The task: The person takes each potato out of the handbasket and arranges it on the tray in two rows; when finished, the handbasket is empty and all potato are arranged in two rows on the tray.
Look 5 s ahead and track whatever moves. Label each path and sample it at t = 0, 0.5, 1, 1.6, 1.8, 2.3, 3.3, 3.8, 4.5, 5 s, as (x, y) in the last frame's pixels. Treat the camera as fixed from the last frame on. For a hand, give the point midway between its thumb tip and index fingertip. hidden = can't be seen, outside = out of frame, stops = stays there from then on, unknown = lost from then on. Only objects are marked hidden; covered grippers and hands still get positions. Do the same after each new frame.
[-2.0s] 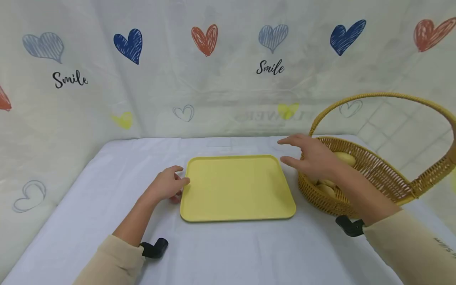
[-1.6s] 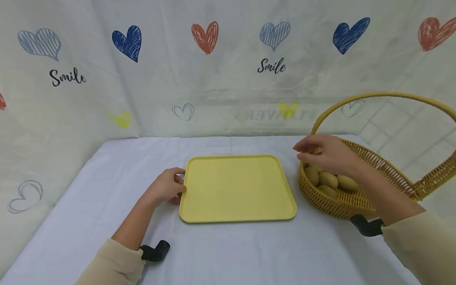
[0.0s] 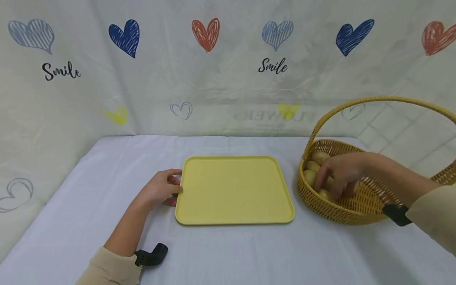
round yellow-brown potato: (326, 196) (326, 196) (326, 196) (327, 181) (325, 175) (314, 164) (275, 152) (257, 151) (236, 147) (220, 151)
right hand: (332, 195) (332, 198) (334, 199) (332, 178) (331, 170) (321, 159) (283, 149) (264, 148) (244, 144) (228, 148)

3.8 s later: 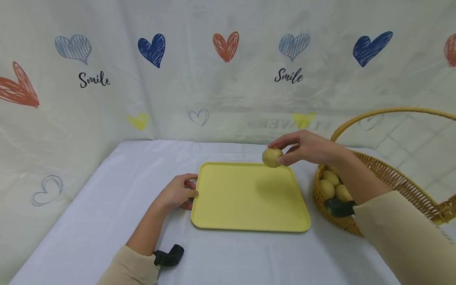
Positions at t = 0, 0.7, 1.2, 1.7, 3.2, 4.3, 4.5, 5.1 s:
round yellow-brown potato: (273, 158) (252, 152) (236, 156) (223, 166) (215, 169) stops
right hand: (280, 154) (259, 150) (243, 154) (228, 163) (220, 167) (231, 162) (234, 161) (246, 158)

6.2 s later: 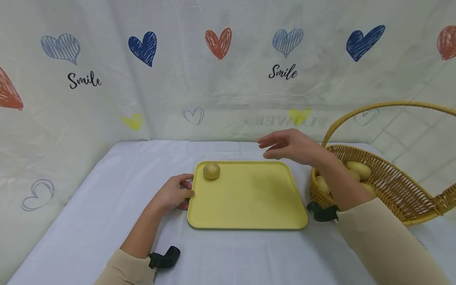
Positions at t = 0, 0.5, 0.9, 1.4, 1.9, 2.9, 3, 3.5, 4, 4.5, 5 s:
right hand: (268, 150) (282, 152) (295, 151) (315, 155) (331, 157) (356, 163) (358, 165) (369, 175) (368, 188) stops

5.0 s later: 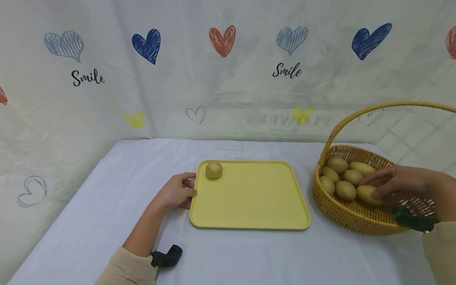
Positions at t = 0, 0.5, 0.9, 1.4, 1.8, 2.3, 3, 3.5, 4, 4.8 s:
oval yellow-brown potato: (370, 195) (366, 185) (357, 178) (345, 170) (337, 167) (323, 164) (305, 162) (289, 159) (274, 156) (254, 162)
right hand: (375, 191) (370, 181) (364, 174) (352, 166) (343, 162) (331, 159) (310, 158) (293, 156) (279, 152) (258, 159)

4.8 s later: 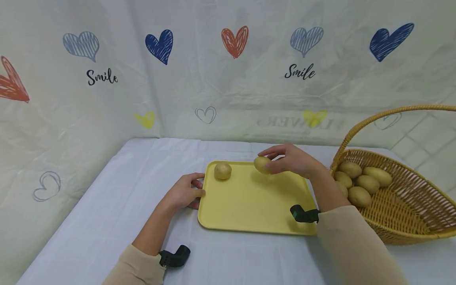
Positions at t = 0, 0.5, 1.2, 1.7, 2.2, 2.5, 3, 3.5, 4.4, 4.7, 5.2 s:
oval yellow-brown potato: (264, 165) (249, 170) (243, 172) stops
right hand: (269, 162) (253, 167) (246, 168) (246, 168) (251, 167) (255, 166) (258, 164) (265, 161) (282, 163) (290, 161) (302, 160)

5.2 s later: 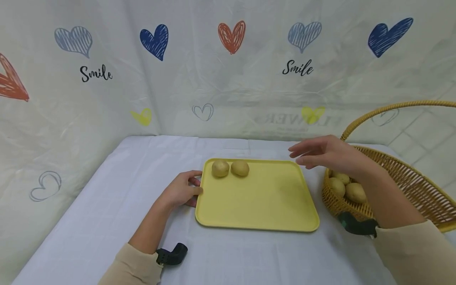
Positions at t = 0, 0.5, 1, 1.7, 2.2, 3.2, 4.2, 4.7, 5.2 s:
right hand: (300, 157) (314, 154) (334, 154) (345, 158) (348, 162) (353, 175) (347, 181) (343, 186) (342, 189)

